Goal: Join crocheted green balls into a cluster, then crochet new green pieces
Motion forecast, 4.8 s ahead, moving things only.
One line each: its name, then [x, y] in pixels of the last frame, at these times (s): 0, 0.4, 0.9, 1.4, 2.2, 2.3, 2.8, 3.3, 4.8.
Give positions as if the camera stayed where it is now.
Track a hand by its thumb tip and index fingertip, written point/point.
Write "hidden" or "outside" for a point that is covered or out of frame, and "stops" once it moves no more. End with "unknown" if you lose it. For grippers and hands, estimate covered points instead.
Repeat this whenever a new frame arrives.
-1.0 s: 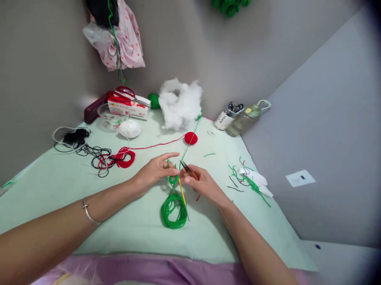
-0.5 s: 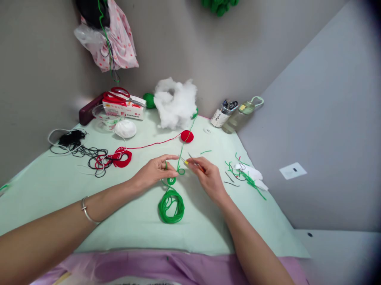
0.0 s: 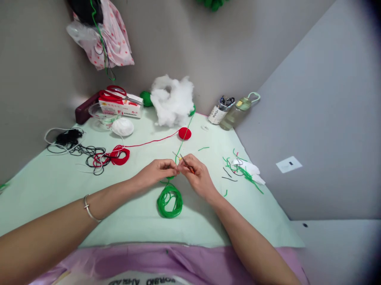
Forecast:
small thread snips: [188, 165] [183, 164] [201, 148] [177, 162] [176, 163] [175, 163] [177, 161] [178, 163] [204, 151]
yellow crochet hook: [180, 158] [182, 159] [183, 160] [183, 160] [183, 160] [183, 160] [183, 160] [183, 160] [185, 152]
small green crocheted piece: [165, 165] [165, 166] [166, 167] [167, 167] [167, 169] [166, 169] [167, 171] [169, 165] [185, 129]
left hand: [179, 172]/[179, 174] [175, 179]/[177, 180] [173, 163]/[172, 166] [172, 160]/[170, 162] [169, 159]/[167, 164] [168, 159]/[167, 164] [169, 161]/[169, 165] [170, 162]/[169, 162] [181, 144]/[175, 159]
right hand: [179, 166]/[183, 173] [173, 168]/[178, 179] [190, 149]/[185, 158] [176, 163]/[178, 170] [171, 163]/[172, 170] [171, 163]/[173, 171] [173, 159]/[176, 171] [171, 166]/[175, 168] [190, 145]/[188, 153]

